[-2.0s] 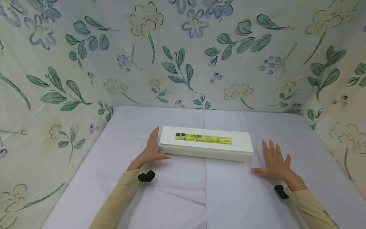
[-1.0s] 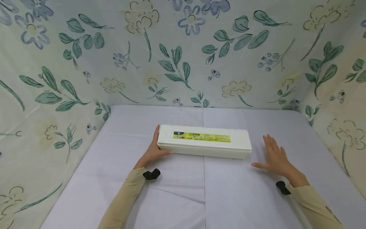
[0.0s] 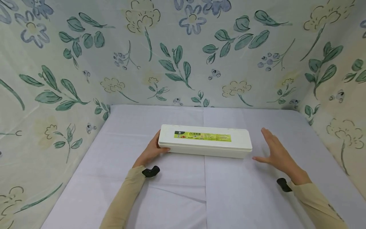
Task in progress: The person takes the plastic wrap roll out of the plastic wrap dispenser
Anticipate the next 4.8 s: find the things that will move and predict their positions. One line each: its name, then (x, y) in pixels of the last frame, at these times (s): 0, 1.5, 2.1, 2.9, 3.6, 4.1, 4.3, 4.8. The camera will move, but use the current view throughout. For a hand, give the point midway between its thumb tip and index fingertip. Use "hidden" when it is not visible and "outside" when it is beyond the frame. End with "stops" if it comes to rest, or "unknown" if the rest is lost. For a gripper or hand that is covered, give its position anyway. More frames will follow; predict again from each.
right hand: (262, 144) (243, 139) (234, 137) unknown

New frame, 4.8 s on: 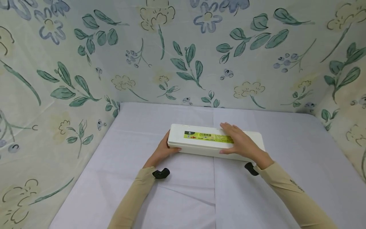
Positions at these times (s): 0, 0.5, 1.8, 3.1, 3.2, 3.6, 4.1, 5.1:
white dispenser lid with green label: (216, 137) (216, 137) (216, 137) (217, 137) (217, 136) (220, 136) (224, 136) (238, 136)

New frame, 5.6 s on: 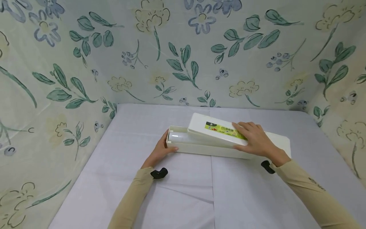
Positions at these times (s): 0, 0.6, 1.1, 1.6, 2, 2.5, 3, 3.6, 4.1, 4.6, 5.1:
white dispenser lid with green label: (239, 134) (248, 135) (252, 136) (257, 135) (261, 135) (267, 135) (273, 134) (280, 134) (284, 135) (290, 136) (295, 139)
right hand: (236, 136) (245, 135) (248, 135) (253, 134) (257, 134) (263, 134) (268, 132) (276, 130) (280, 130) (286, 132) (292, 133)

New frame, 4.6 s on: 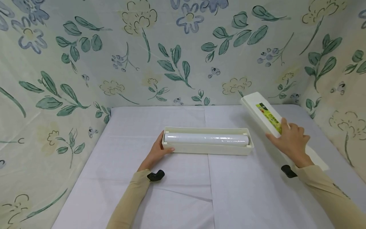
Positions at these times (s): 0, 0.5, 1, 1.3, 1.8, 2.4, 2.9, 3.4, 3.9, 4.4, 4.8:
white dispenser lid with green label: (283, 131) (288, 133) (293, 136) (296, 138) (301, 141) (306, 144) (309, 148) (311, 151) stops
right hand: (279, 126) (284, 128) (289, 131) (293, 134) (298, 134) (303, 138) (307, 141) (309, 144) (308, 145) (307, 145) (309, 142)

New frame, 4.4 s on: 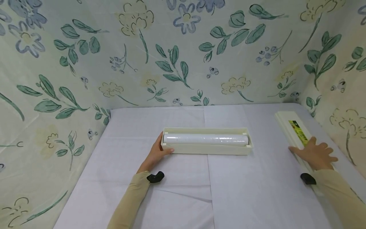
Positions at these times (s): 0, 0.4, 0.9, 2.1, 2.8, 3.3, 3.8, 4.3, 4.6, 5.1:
right hand: (308, 144) (309, 142) (309, 141) (302, 131) (291, 127) (284, 125) (276, 124) (271, 123) (268, 123) (260, 123)

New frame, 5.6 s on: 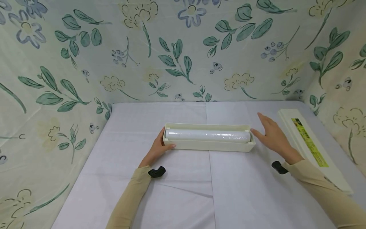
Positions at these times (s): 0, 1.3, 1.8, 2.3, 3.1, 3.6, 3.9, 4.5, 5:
right hand: (259, 121) (247, 123) (241, 126) (235, 131) (228, 134) (224, 135) stops

